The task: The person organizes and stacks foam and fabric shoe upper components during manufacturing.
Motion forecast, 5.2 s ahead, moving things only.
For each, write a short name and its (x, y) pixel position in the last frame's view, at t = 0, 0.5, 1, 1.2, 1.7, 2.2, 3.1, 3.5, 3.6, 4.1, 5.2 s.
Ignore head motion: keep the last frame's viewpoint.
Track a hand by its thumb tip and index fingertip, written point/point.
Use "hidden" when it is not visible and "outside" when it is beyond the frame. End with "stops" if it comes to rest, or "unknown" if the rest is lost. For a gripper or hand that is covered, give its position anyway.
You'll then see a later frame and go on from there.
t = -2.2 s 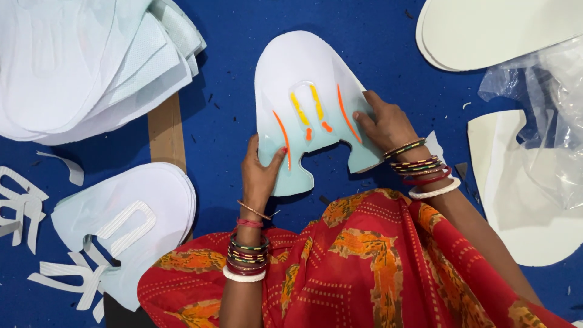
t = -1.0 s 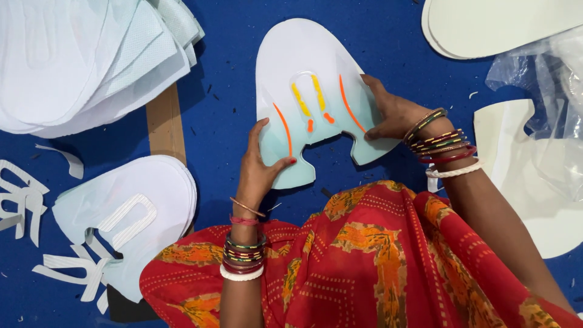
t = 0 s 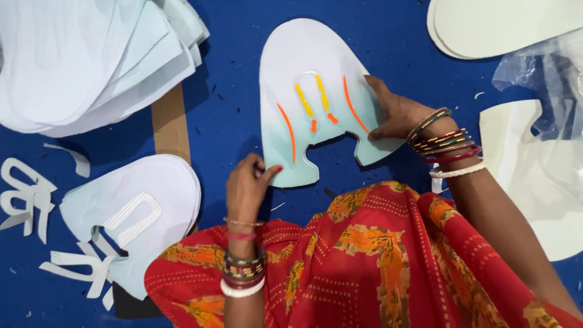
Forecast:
cream foam shoe upper piece: (503, 20) (503, 20) (503, 20) (503, 20) (503, 20) (503, 20) (503, 20) (503, 20) (503, 20) outside (334, 100)
left hand: (281, 167)/(263, 165) (355, 143)/(337, 101) (373, 153)/(329, 95) (348, 142)/(331, 99) (344, 138)/(320, 98) (333, 144)/(316, 114) (340, 142)/(312, 108) (343, 143)/(316, 106) (341, 142)/(315, 106) (325, 144)/(322, 122) (278, 146)/(267, 124)
right hand: (372, 142)/(369, 76) (370, 141)/(368, 76) (378, 124)/(400, 70) (323, 149)/(334, 105) (349, 119)/(367, 79) (306, 133)/(291, 100) (289, 92)/(286, 61) (446, 52)/(471, 24) (459, 41)/(471, 30) (447, 63)/(462, 38) (452, 74)/outside

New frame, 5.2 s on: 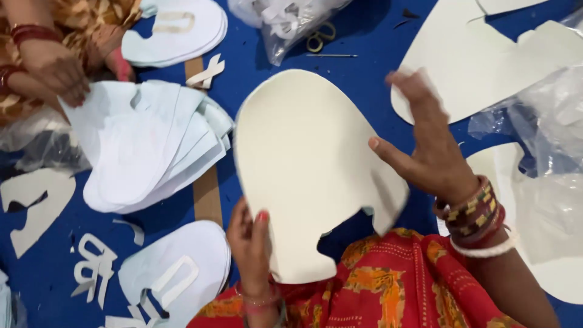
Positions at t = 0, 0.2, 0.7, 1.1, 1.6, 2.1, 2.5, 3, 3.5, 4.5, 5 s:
stack of white and mint shoe uppers with orange stripes: hidden hidden hidden hidden hidden hidden hidden hidden (328, 162) (332, 150) outside
cream foam shoe upper piece: (310, 169) (313, 165) (308, 164) (302, 162) (302, 162) (302, 162) (302, 162) (330, 164) (258, 218) hidden hidden
left hand: (266, 211)/(259, 193) (268, 192)/(258, 178) (280, 196)/(250, 176) (223, 256)/(210, 253) (225, 262)/(218, 260) (227, 247)/(222, 249) (226, 250)/(222, 254) (275, 227)/(262, 214) (259, 228)/(258, 217) unknown
right hand: (371, 146)/(388, 89) (354, 161)/(360, 141) (369, 161)/(373, 146) (277, 208)/(270, 197) (248, 254)/(242, 246) (248, 258)/(239, 248) (254, 252)/(231, 236) (373, 157)/(386, 140) (359, 168)/(383, 134) (412, 174)/(395, 148) outside

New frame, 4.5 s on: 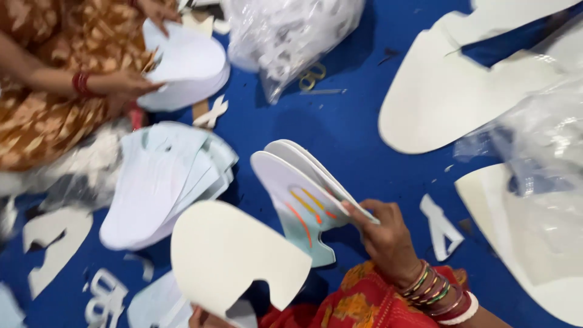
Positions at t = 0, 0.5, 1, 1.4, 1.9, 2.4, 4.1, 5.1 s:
stack of white and mint shoe uppers with orange stripes: (305, 200) outside outside hidden hidden hidden hidden hidden
cream foam shoe upper piece: hidden hidden (305, 197) (308, 215) (303, 197) stops
white and mint fabric shoe upper with orange stripes: (159, 305) (159, 305) (159, 305) (159, 305) (159, 305) (175, 327) outside (271, 203)
right hand: (370, 223)/(348, 202) outside outside (466, 74)/(476, 55) (259, 279)/(253, 273) (242, 290)/(240, 285) (215, 324)/(213, 326) (335, 219)/(325, 196)

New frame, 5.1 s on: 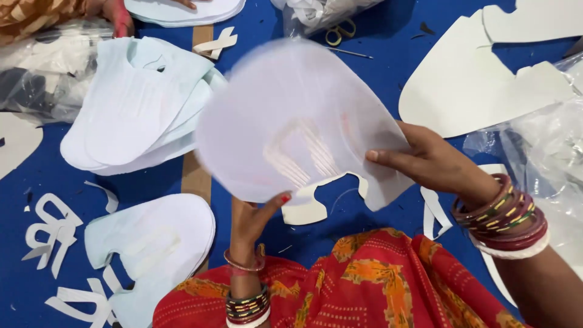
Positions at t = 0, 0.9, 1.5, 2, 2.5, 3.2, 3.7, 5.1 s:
white and mint fabric shoe upper with orange stripes: (301, 132) (307, 172) (312, 144) (281, 163) (269, 153) (305, 143) (316, 145) (312, 146)
left hand: (285, 193)/(276, 176) (302, 209)/(308, 194) (290, 171)/(276, 156) (283, 170)/(265, 150) (277, 162)/(252, 137) (282, 167)/(254, 137) (297, 176)/(276, 155) (302, 187)/(268, 154)
right hand: (372, 160)/(361, 138) (363, 171)/(337, 155) (354, 139)/(358, 123) (311, 216)/(299, 189) (504, 296)/(490, 264) (353, 160)/(359, 152) (353, 152)/(360, 133) (363, 174)/(364, 125)

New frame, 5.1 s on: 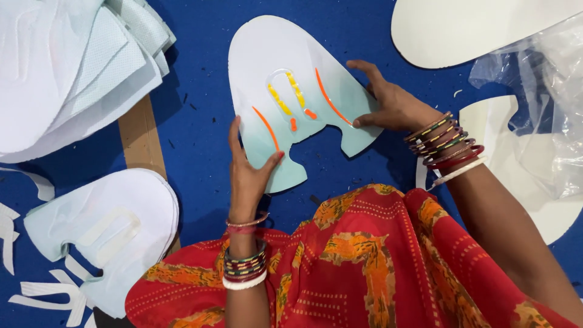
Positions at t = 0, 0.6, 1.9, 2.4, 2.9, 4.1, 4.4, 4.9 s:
white and mint fabric shoe upper with orange stripes: (290, 98) (291, 97) (298, 113) stops
cream foam shoe upper piece: (465, 26) (465, 26) (465, 26) (465, 26) (465, 26) (330, 101) (306, 122) (304, 113)
left hand: (281, 154)/(232, 118) (284, 169)/(272, 153) (310, 135)/(257, 112) (311, 138)/(256, 114) (311, 140)/(254, 115) (285, 158)/(269, 143) (271, 160)/(250, 148) (262, 162)/(225, 147)
right hand: (354, 128)/(352, 64) (356, 125)/(345, 72) (305, 156)/(309, 115) (270, 129)/(253, 93) (254, 113)/(241, 83) (455, 17)/outside (347, 109)/(352, 83) (350, 103)/(353, 83)

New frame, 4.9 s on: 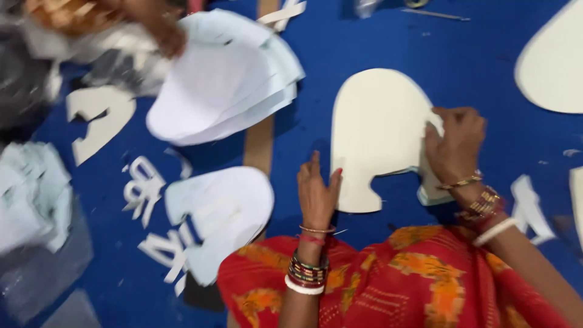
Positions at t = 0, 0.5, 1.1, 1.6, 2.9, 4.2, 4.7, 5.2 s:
cream foam shoe upper piece: (383, 135) (398, 122) (398, 122) (398, 122) (398, 122) hidden hidden hidden
white and mint fabric shoe upper with orange stripes: (221, 214) (221, 214) (231, 208) (143, 254) (371, 129) (383, 137) stops
left hand: (336, 170)/(308, 153) (279, 190)/(268, 190) (262, 195)/(266, 195) (71, 289)/(72, 294) (295, 210)/(346, 187) (352, 171)/(334, 152) (354, 172)/(332, 149) (362, 194)/(348, 163)
right hand: (430, 130)/(435, 112) (309, 190)/(303, 179) (288, 207)/(266, 194) (296, 217)/(270, 202) (471, 155)/(471, 132) (446, 147)/(447, 128) (429, 164)/(446, 123) (436, 176)/(445, 118)

